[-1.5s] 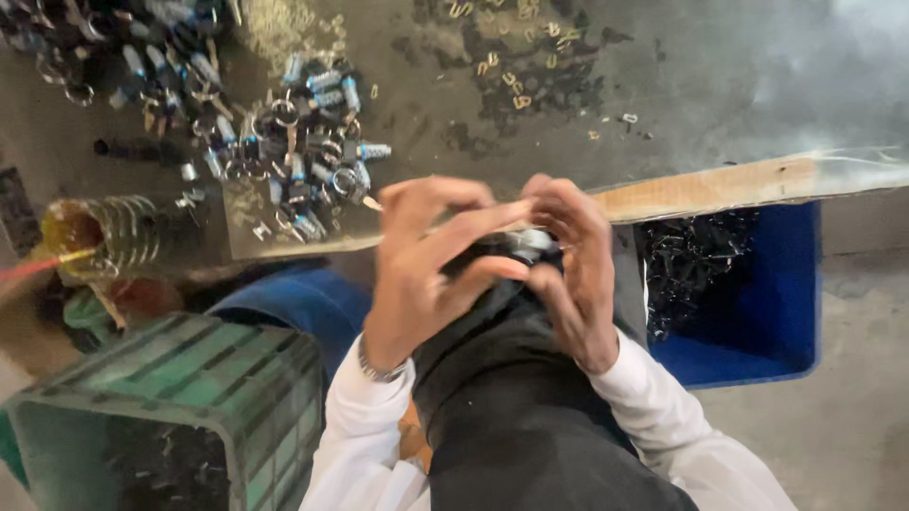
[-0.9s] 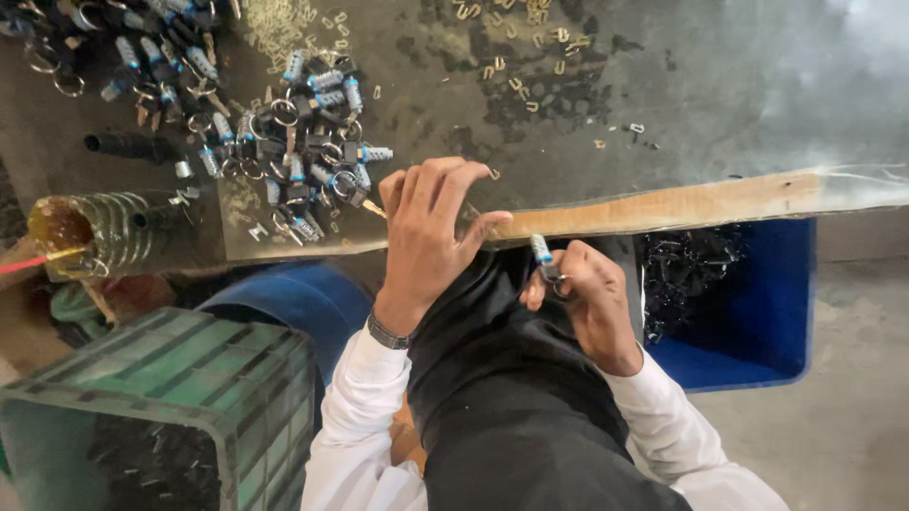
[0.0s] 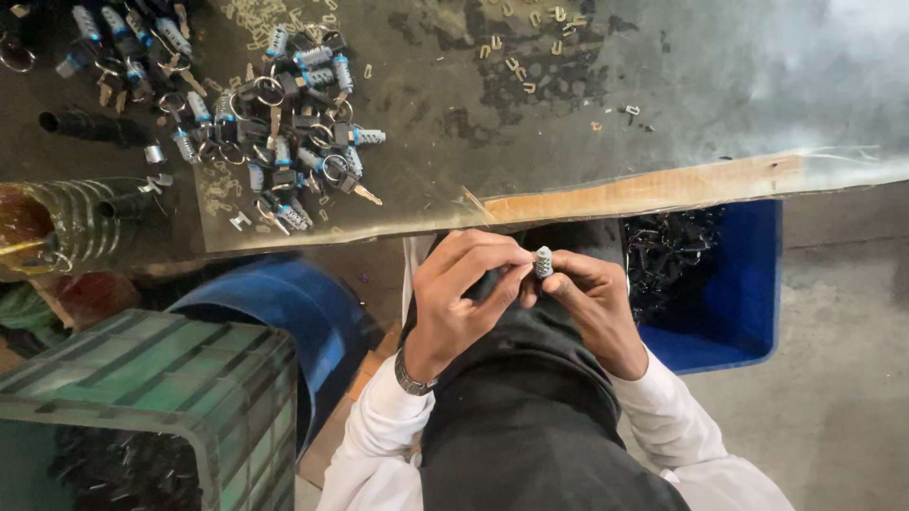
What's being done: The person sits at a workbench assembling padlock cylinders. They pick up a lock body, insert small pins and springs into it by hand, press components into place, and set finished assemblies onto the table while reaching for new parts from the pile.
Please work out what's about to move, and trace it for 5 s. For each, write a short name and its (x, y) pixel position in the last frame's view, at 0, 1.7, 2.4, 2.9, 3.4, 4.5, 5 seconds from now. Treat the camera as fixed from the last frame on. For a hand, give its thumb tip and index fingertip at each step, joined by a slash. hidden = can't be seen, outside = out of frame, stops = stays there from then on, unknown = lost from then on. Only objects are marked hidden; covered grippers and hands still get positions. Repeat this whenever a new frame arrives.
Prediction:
silver lock cylinder with keys: (543, 264) (482, 244) (520, 261) (545, 274) (560, 291) hidden hidden
silver lock cylinder with keys: (364, 136) (364, 136) (364, 136) (364, 136) (364, 136) (557, 256) (568, 250)
black lock housing: hidden outside (607, 247) (584, 274) (581, 286) hidden hidden
left hand: (522, 264)/(519, 254) (488, 260)/(501, 233) (515, 273)/(528, 272) (537, 281)/(537, 275) (549, 302)/(551, 290) (550, 163)/(537, 97) (496, 240)/(488, 233)
right hand: (538, 279)/(525, 279) (617, 22)/outside (631, 256)/(606, 219) (610, 256)/(592, 253) (581, 253)/(580, 275) (528, 251)/(514, 249) (574, 263)/(552, 264)

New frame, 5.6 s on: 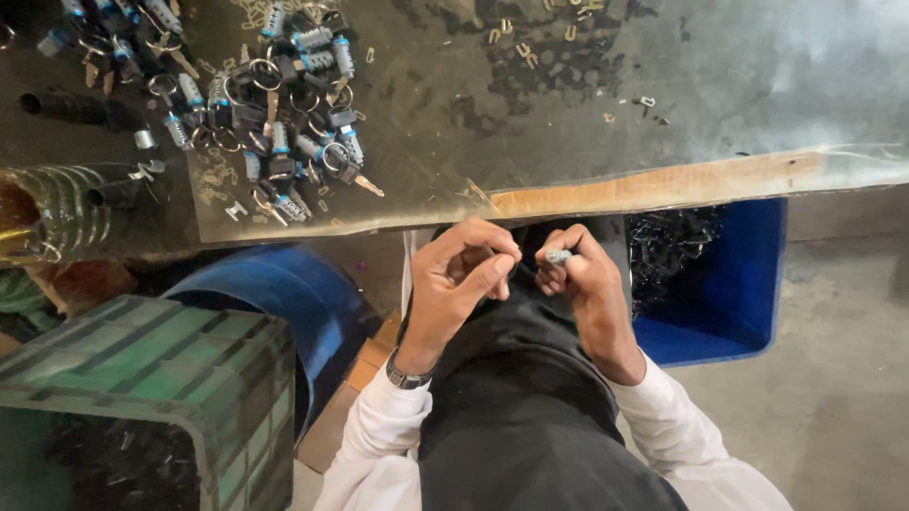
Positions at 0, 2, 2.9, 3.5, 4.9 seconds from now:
silver lock cylinder with keys: (557, 257) (494, 264) (536, 270) (574, 286) hidden
silver lock cylinder with keys: (342, 57) (342, 57) (342, 57) (342, 57) (551, 257)
left hand: (506, 259)/(506, 250) (513, 274)/(516, 248) (525, 277)/(528, 277) (562, 303)/(572, 280) (561, 155)/(531, 67)

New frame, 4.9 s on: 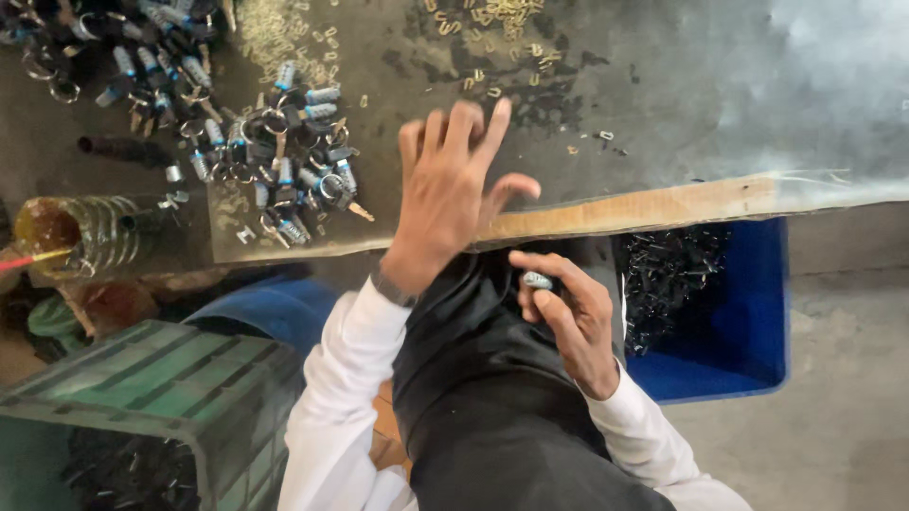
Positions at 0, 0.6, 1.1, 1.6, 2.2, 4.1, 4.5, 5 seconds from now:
silver lock cylinder with keys: (537, 281) (552, 268) (527, 278) (533, 279) (532, 289) (472, 264) (505, 283) (512, 279)
black lock housing: hidden hidden hidden hidden hidden (621, 38) (590, 268) (563, 290)
left hand: (536, 186)/(506, 110) (489, 273)/(484, 250) (486, 276)/(485, 269) (494, 274)/(488, 260) (511, 284)/(501, 273) (467, 269)/(483, 252) (487, 289)/(510, 265) (503, 292)/(519, 295)
right hand: (540, 296)/(520, 269) (553, 276)/(537, 254) (531, 289)/(528, 271) (548, 279)/(537, 266) (528, 311)/(547, 295) (617, 64)/(650, 14) (565, 295)/(585, 249) (586, 283)/(580, 270)

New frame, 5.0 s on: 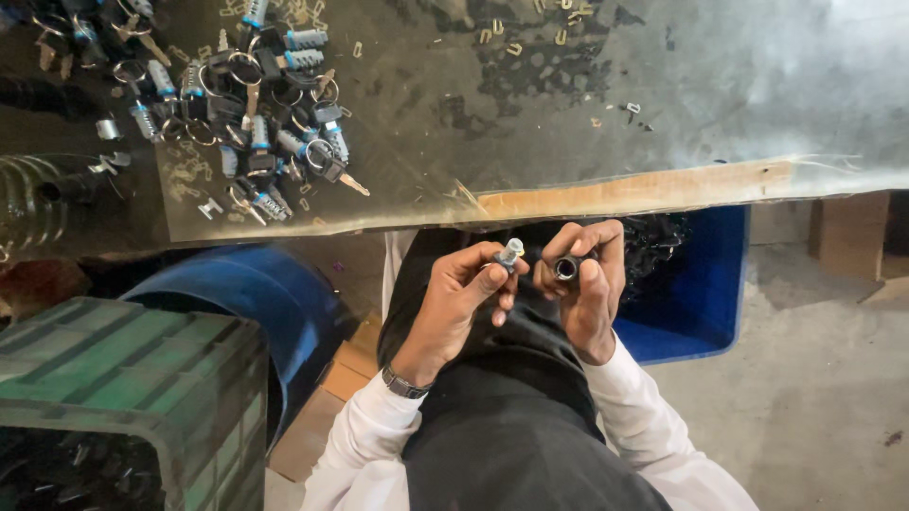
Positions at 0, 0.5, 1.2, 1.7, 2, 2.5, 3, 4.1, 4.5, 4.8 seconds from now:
silver lock cylinder with keys: (508, 255) (530, 275) hidden hidden hidden hidden hidden hidden hidden hidden
silver lock cylinder with keys: (335, 141) (335, 141) (335, 141) (335, 141) (335, 141) (335, 141) (335, 141) (329, 128) (497, 256) (523, 271)
bunch of small brass clips: hidden hidden hidden outside (462, 54) (459, 117) (476, 109) (480, 119) stops
left hand: (502, 270)/(517, 273) (517, 284)/(509, 275) (466, 192)/(480, 146) outside (421, 126)/(463, 86) (438, 154)/(477, 106) (458, 195)/(503, 145) (350, 135)/(313, 122) (469, 263)/(456, 239) (482, 225)/(471, 183)
right hand: (594, 263)/(583, 248) (573, 262)/(578, 257) (707, 257)/(715, 252) (551, 274)/(551, 268) (561, 269)/(558, 266) (530, 260)/(528, 256) (527, 256)/(526, 252) (468, 307)/(466, 285) (481, 291)/(488, 247) (517, 276)/(495, 270)

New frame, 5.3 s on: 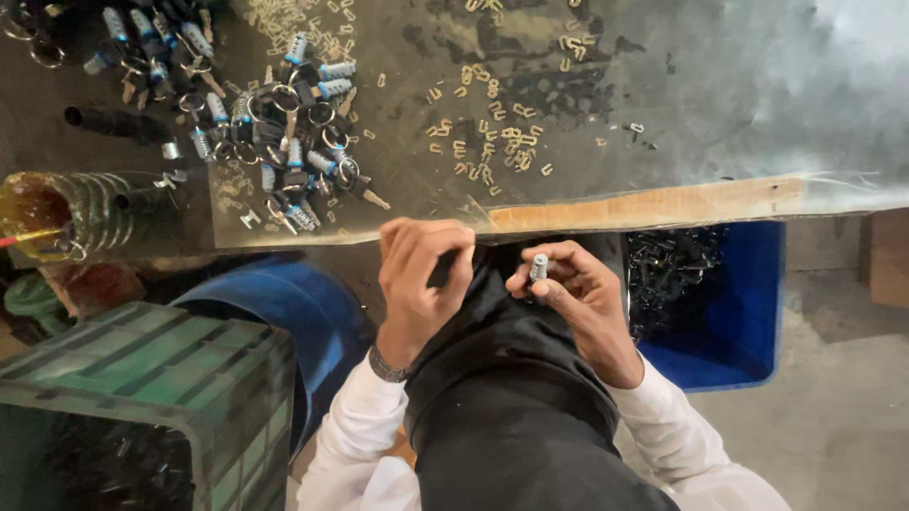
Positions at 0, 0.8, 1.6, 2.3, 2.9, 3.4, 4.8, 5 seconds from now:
silver lock cylinder with keys: (538, 268) (543, 262) (527, 269) (532, 270) (502, 312) (504, 259) (542, 290) (560, 306)
left hand: (469, 242)/(468, 235) (507, 271)/(522, 247) (512, 270)/(507, 261) (519, 275)/(513, 265) (513, 320)/(520, 304) (487, 274)/(517, 239) (525, 300)/(522, 292) (545, 319)/(548, 307)
right hand: (534, 284)/(530, 259) (566, 260)/(544, 256) (549, 272)/(539, 270) (548, 275)/(544, 274) unknown

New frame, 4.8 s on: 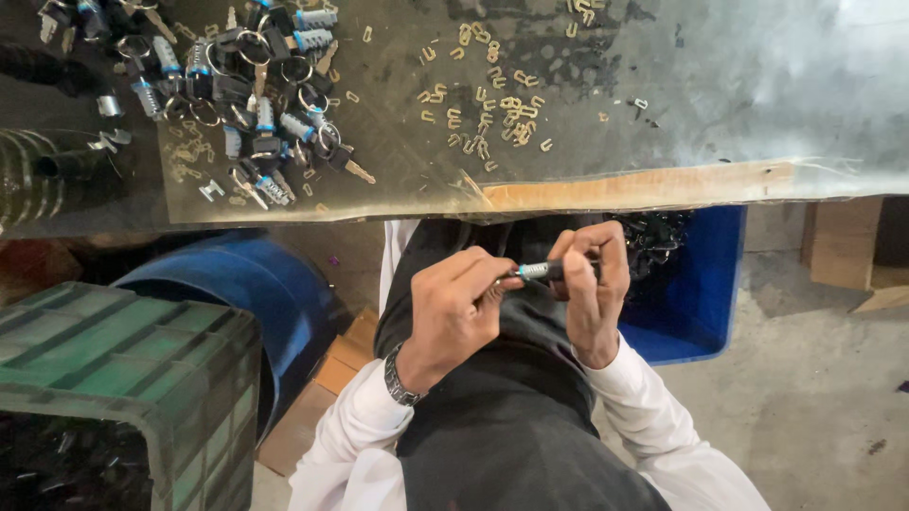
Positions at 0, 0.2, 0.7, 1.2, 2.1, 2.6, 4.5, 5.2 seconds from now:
silver lock cylinder with keys: (531, 271) (546, 286) hidden hidden hidden hidden hidden hidden
silver lock cylinder with keys: (303, 129) (303, 129) (297, 134) (335, 150) (539, 286) (544, 260) (484, 285) (493, 271)
left hand: (513, 281)/(511, 273) (531, 300)/(535, 288) (321, 172)/(341, 138) (364, 134)/(342, 120) (469, 231)/(468, 221) (510, 267)/(510, 253) (499, 298)/(491, 273) (505, 285)/(501, 261)
right hand: (574, 251)/(576, 253) (564, 254)/(563, 269) (671, 253)/(684, 246) (487, 267)/(460, 255) (519, 302)/(536, 276) (560, 255)/(538, 257) unknown

